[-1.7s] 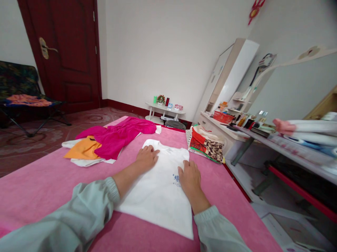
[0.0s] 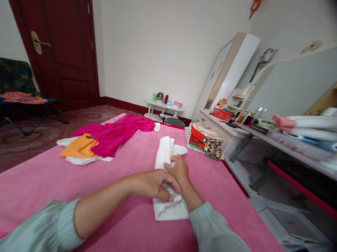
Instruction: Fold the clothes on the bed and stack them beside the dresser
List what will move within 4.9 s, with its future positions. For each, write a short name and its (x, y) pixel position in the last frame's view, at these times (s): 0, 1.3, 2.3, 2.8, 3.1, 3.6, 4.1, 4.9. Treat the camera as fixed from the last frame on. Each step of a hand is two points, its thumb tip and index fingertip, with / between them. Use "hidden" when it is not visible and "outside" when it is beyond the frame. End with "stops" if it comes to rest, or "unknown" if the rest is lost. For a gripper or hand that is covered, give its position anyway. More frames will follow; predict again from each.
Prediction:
white T-shirt with small blue print: (170, 175) (204, 137) (203, 141) (205, 140) (204, 139) (201, 137) stops
left hand: (175, 200)/(179, 193) (157, 151)/(160, 152) (157, 151)/(160, 152) (157, 151)/(160, 152) (156, 151)/(160, 152) (157, 151)/(160, 152) (155, 154)/(160, 154) (114, 133)/(115, 132)
right hand: (167, 164)/(170, 164) (208, 129)/(209, 133) (212, 130)/(215, 129) (218, 133)/(222, 129) unknown

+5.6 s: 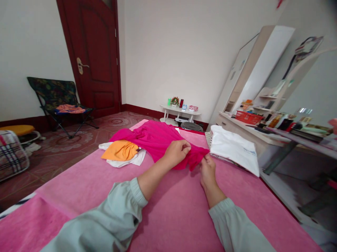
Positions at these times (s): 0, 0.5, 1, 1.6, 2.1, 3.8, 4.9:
magenta T-shirt: (161, 141) (196, 152) (192, 164) (190, 181) (176, 158) (174, 163) (177, 154)
left hand: (188, 149)/(190, 149) (160, 153)/(159, 147) (200, 202)/(200, 197) (185, 149)/(187, 142) (170, 131)/(170, 132) (164, 153)/(165, 146) (178, 129)/(177, 122)
right hand: (196, 156)/(194, 152) (247, 152)/(250, 147) unknown

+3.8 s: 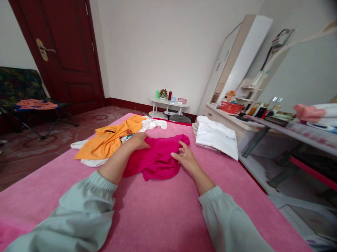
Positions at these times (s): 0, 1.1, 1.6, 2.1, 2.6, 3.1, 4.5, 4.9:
magenta T-shirt: (159, 156) (160, 146) (164, 173) (166, 141) (173, 137) (176, 138) (169, 182) (170, 177)
left hand: (149, 146)/(149, 140) (158, 119)/(158, 112) (164, 142)/(169, 139) (143, 133)/(145, 132) (157, 156)/(164, 147) (156, 130)/(159, 129) (104, 246)/(105, 237) (172, 157)/(173, 150)
right hand: (172, 152)/(178, 141) (185, 147)/(184, 145) (200, 152)/(194, 151) (169, 162)/(165, 152) (197, 138)/(197, 138) (200, 139)/(200, 134) (240, 215)/(236, 219) (188, 158)/(183, 157)

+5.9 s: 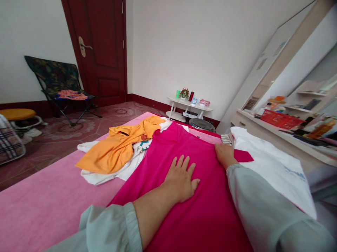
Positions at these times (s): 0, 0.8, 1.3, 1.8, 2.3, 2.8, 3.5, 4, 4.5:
magenta T-shirt: (184, 193) (176, 204) (168, 194) (170, 191) (172, 202) (172, 202) (172, 202) (174, 213) (179, 216)
right hand: (219, 147)/(218, 148) (205, 176)/(202, 167) (204, 175)/(201, 168) (204, 176)/(201, 168) (205, 176)/(201, 168) (212, 176)/(210, 166) outside unknown

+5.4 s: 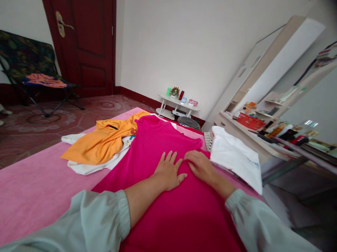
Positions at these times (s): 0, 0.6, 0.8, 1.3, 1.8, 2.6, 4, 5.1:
magenta T-shirt: (168, 188) (170, 187) (170, 186) (170, 184) (169, 177) (171, 193) stops
right hand: (194, 160)/(187, 158) (191, 157)/(191, 154) (213, 139)/(211, 137) (212, 132)/(209, 129) (200, 138)/(201, 138) (169, 132)/(173, 128) (191, 166)/(193, 158) (192, 167)/(194, 158)

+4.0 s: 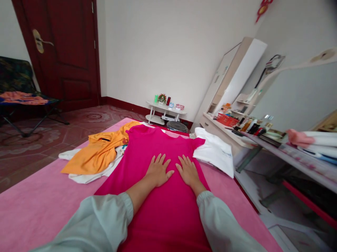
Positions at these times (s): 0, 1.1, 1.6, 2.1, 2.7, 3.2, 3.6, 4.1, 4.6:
magenta T-shirt: (163, 185) (163, 185) (163, 185) (163, 185) (156, 180) (161, 187) (161, 190) (166, 184) (166, 178)
left hand: (175, 171)/(171, 160) (176, 169)/(172, 159) (167, 180)/(167, 167) unknown
right hand: (178, 165)/(180, 157) (178, 165)/(180, 158) (180, 167)/(181, 159) (174, 168)/(175, 163) (169, 168)/(167, 163) (171, 167)/(169, 162) (167, 160)/(166, 152) (168, 147)/(165, 138) (171, 153)/(168, 146)

